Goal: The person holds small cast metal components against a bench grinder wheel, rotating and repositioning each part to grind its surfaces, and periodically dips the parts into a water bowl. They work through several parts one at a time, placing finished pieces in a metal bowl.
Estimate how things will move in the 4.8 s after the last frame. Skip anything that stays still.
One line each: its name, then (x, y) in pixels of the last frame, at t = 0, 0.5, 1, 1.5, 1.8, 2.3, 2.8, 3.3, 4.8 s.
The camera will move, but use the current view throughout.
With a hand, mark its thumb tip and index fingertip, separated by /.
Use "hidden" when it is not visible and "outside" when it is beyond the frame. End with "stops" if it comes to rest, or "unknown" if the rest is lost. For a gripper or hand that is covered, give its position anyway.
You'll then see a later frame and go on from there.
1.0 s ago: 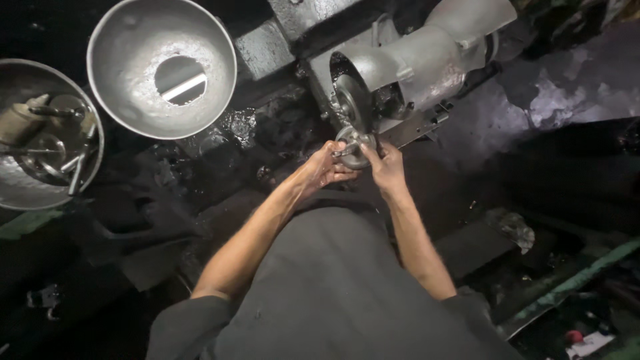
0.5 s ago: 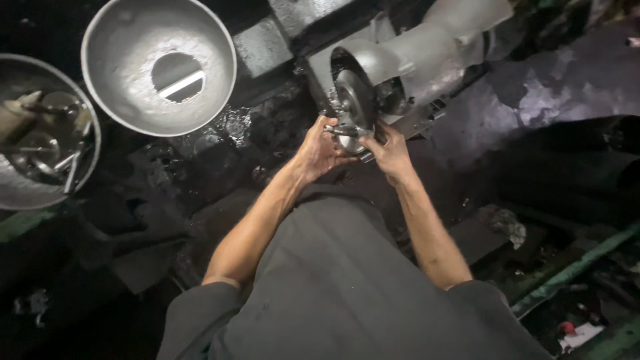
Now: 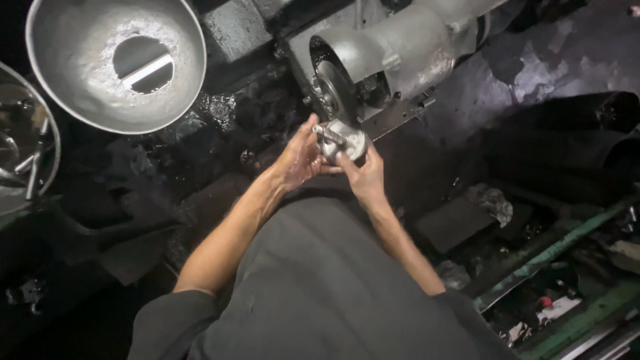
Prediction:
cast metal disc with shaft: (340, 142) (344, 132) (357, 136) (397, 151) (359, 147) (349, 137) (387, 155) (341, 136) (339, 136)
left hand: (311, 116)/(346, 131) (301, 114)/(342, 110) (310, 117)/(350, 122) (351, 141)/(389, 144) (311, 137)/(352, 140) (305, 121)/(344, 126) (344, 145)/(381, 148) (297, 125)/(339, 122) (297, 126)/(344, 125)
right hand: (340, 155)/(345, 138) (343, 136)/(346, 123) (355, 140)/(359, 129) (387, 170)/(417, 148) (352, 155)/(367, 128) (343, 140)/(356, 124) (374, 163)/(405, 145) (338, 140)/(351, 116) (338, 141)/(358, 116)

